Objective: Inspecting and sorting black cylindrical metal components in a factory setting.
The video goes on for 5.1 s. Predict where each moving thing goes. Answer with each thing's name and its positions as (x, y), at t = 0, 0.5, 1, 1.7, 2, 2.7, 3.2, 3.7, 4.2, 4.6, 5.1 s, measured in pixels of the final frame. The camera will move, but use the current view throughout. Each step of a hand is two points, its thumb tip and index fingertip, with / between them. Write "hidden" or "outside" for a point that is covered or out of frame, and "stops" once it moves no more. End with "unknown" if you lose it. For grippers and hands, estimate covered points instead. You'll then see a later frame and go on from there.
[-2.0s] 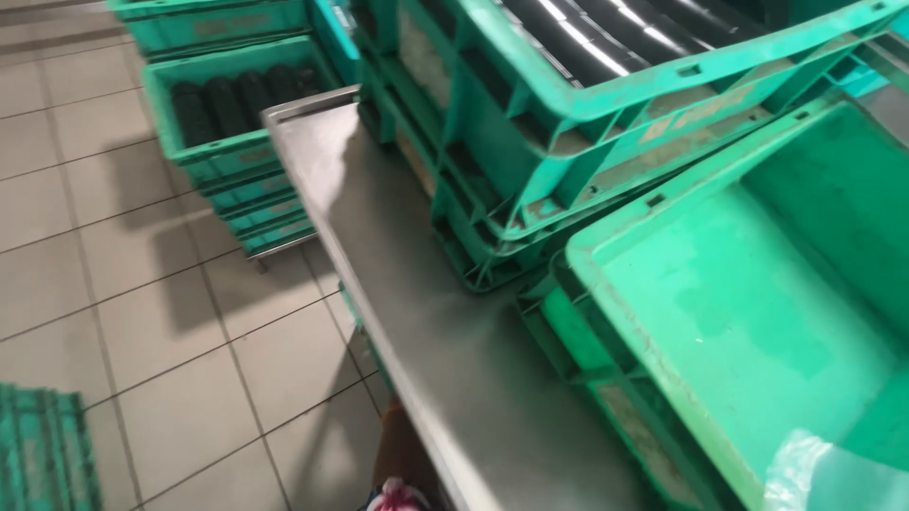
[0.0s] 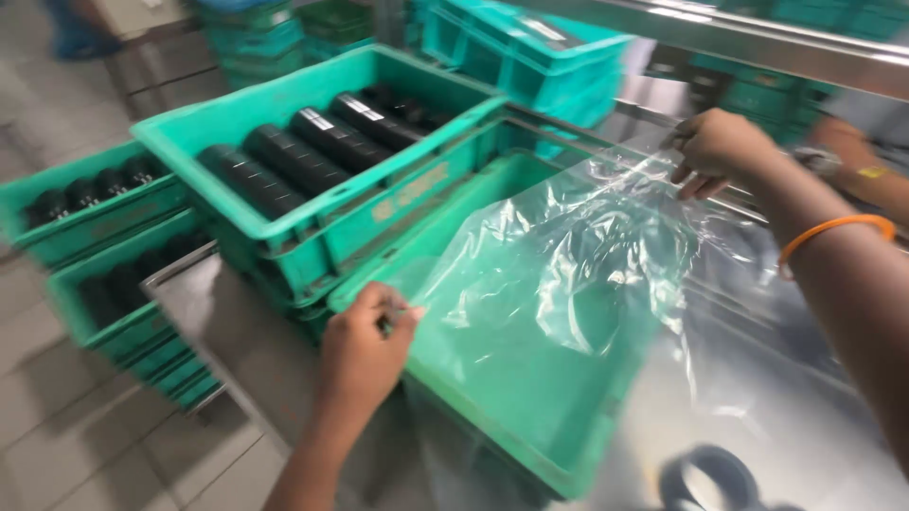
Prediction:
clear plastic liner sheet: (554, 291) hidden hidden (520, 331) (499, 309) (540, 281) stops
black metal ring: hidden hidden hidden hidden hidden (693, 504) (752, 445) (738, 456) (551, 352) (542, 407) (545, 402)
black metal ring: hidden hidden hidden hidden hidden (735, 460) (752, 469) (759, 502) (544, 383) (536, 430) (540, 424)
black metal ring: hidden hidden hidden hidden hidden outside outside outside (856, 403) (603, 339) (582, 354)
black metal ring: hidden hidden hidden hidden hidden outside outside outside (785, 412) (578, 357) (565, 372)
left hand: (420, 307)/(400, 305) (312, 346)/(290, 330) (291, 480)/(243, 438) (524, 440)/(523, 352) (524, 460)/(515, 407) outside (771, 496)/(772, 482) (795, 505)/(757, 483) (582, 373)/(548, 362) (584, 411)/(568, 382) (577, 404)/(537, 385)

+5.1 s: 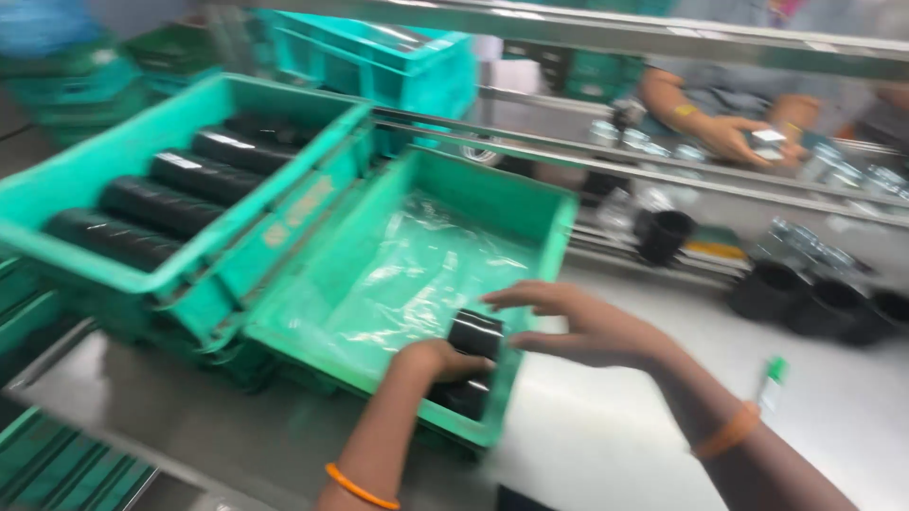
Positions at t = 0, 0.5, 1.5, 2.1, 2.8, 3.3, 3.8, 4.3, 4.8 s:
green-capped marker: (767, 386) (767, 386) (767, 386) (758, 332) (753, 306) stops
black metal ring: (466, 380) (460, 311) stops
black metal ring: (460, 400) (451, 356) stops
black metal ring: (477, 328) (445, 273) (504, 275) stops
black metal ring: (473, 348) (421, 298) (472, 313) stops
black metal ring: hidden outside outside outside (762, 412) (748, 410) (759, 408) (693, 377) (713, 384)
left hand: (489, 372)/(455, 367) (466, 289)/(448, 258) (675, 368)/(665, 332) (754, 362)/(748, 326) (780, 457)/(786, 446) (757, 461)/(750, 444) (759, 460)/(749, 448) (629, 343)/(672, 353) (721, 404)/(669, 313)
right hand: (514, 342)/(483, 296) outside outside outside (727, 418)/(708, 408) (721, 409)/(710, 384) (724, 418)/(726, 377) (697, 446)/(688, 399) (773, 437)/(769, 436)

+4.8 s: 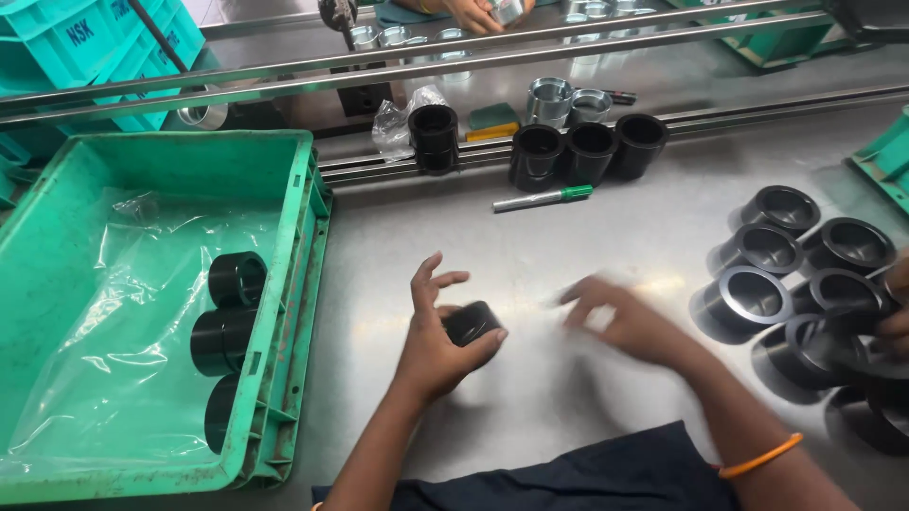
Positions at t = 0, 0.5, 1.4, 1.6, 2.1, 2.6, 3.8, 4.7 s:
black metal ring: (472, 331) (371, 309) (367, 322) stops
black metal ring: (743, 302) (689, 291) (531, 330) (533, 336) (526, 331) (537, 340) (532, 342) (483, 352)
left hand: (502, 335)/(440, 255) (443, 311)/(437, 278) (546, 367)/(552, 351) (546, 366)/(551, 346) (546, 366)/(546, 347) (548, 376)/(555, 359) (546, 384)/(551, 358) (451, 313)/(486, 296)
right hand: (571, 330)/(571, 328) (656, 295)/(640, 275) (538, 343)/(515, 327) (524, 338)/(513, 298) (523, 341)/(506, 339) (525, 333)/(515, 300) (527, 346)/(512, 326) (526, 371)/(505, 311)

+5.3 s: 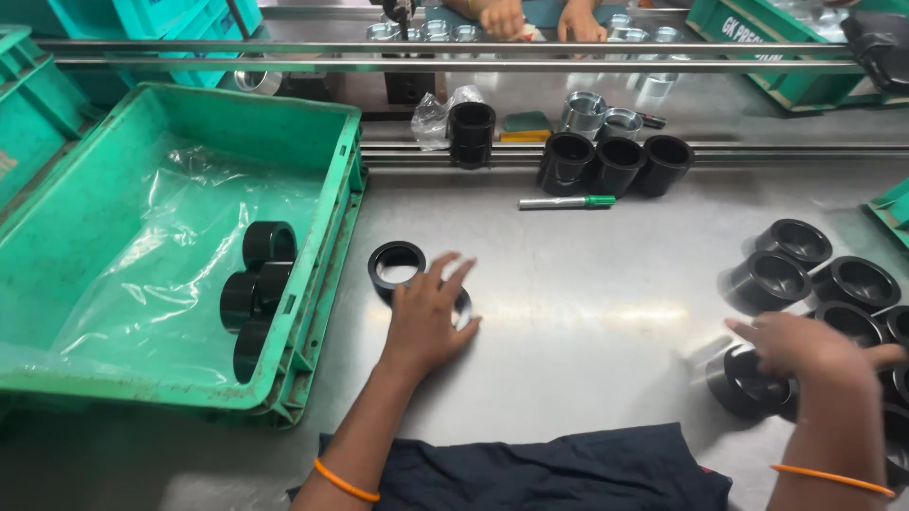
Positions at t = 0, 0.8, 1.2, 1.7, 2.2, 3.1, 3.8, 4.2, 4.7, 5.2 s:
black metal ring: (750, 380) (582, 300) (589, 305) (598, 306) (598, 313) (597, 302) (565, 310) (537, 307) (480, 274) (480, 274)
black metal ring: (770, 281) (770, 281) (770, 281) (770, 281) (770, 281) (770, 281) (770, 281) (796, 286) (601, 299) (601, 328)
left hand: (476, 324)/(469, 262) (573, 316)/(582, 319) (586, 346)/(590, 327) (593, 350)/(597, 331) (604, 359)/(596, 343) (576, 330)/(581, 325) (497, 268)/(558, 266) (548, 342)/(477, 219) (557, 310)/(521, 267) (606, 366)/(614, 351)
right hand: (741, 335)/(740, 318) (576, 296)/(564, 275) (575, 304)/(571, 277) (580, 314)/(565, 280) (576, 314)/(567, 286) (584, 309)/(573, 279) (558, 334)/(549, 280) (706, 280)/(777, 246) (609, 311)/(608, 258) (578, 323)/(575, 302)

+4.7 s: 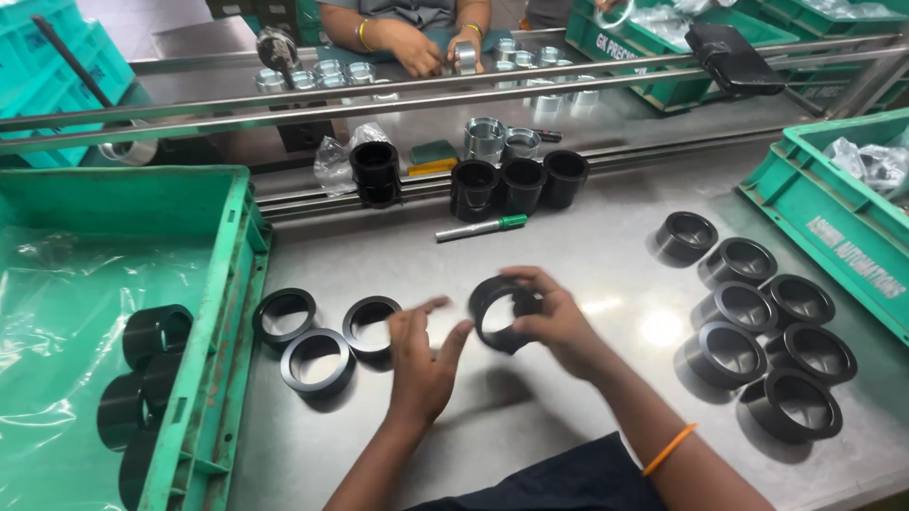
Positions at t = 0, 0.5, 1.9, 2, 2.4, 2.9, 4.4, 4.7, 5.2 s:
black metal ring: (506, 312) (511, 340) (496, 330) (495, 327) (473, 326) (445, 348) (369, 359) stops
black metal ring: hidden hidden (669, 299) (669, 299) (669, 299) (669, 299) (502, 331) stops
left hand: (473, 330)/(431, 295) (524, 375)/(530, 357) (518, 373)/(517, 344) (521, 373)/(517, 345) (440, 322)/(467, 319) (404, 313)/(457, 301) (517, 363)/(514, 342) stops
right hand: (520, 319)/(509, 269) (495, 337)/(490, 316) (492, 333)/(484, 300) (494, 342)/(484, 315) (490, 336)/(475, 316) (487, 363)/(460, 329) (501, 334)/(489, 321) (502, 325)/(487, 311) (501, 331)/(487, 322)

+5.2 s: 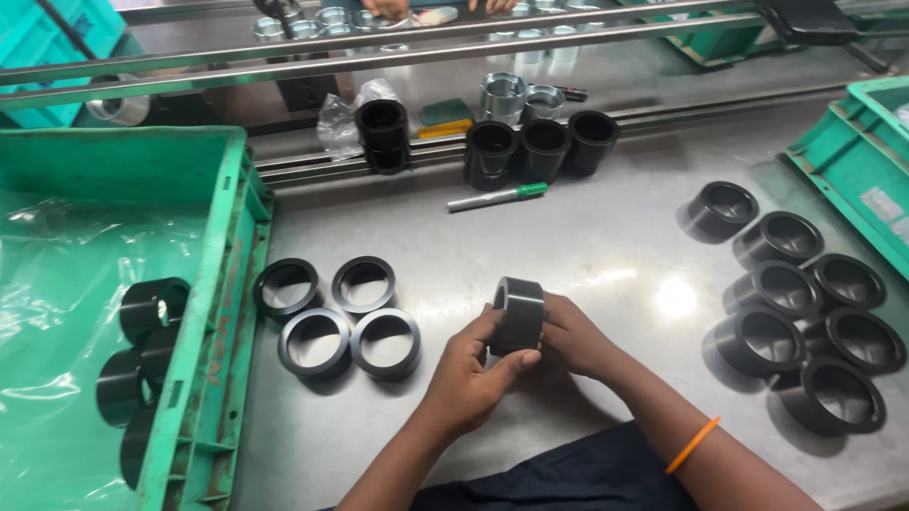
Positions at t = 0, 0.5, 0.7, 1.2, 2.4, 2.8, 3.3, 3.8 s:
black metal ring: (517, 317) (525, 319) (520, 321) (460, 325) (441, 300) (435, 318) stops
black metal ring: hidden hidden hidden hidden (613, 261) (538, 319) (539, 333) (528, 314)
left hand: (537, 355)/(536, 330) (541, 362)/(540, 326) (538, 362)/(535, 328) (395, 293)/(455, 283) (478, 314)/(463, 272) (549, 342)/(559, 336) (559, 381)/(569, 354) (542, 351)/(541, 331)
right hand: (518, 313)/(504, 303) (513, 315)/(505, 283) (510, 325)/(499, 285) (482, 365)/(464, 303) (612, 261)/(605, 236) (530, 312)/(517, 283) (530, 327)/(515, 300) (524, 320)/(513, 295)

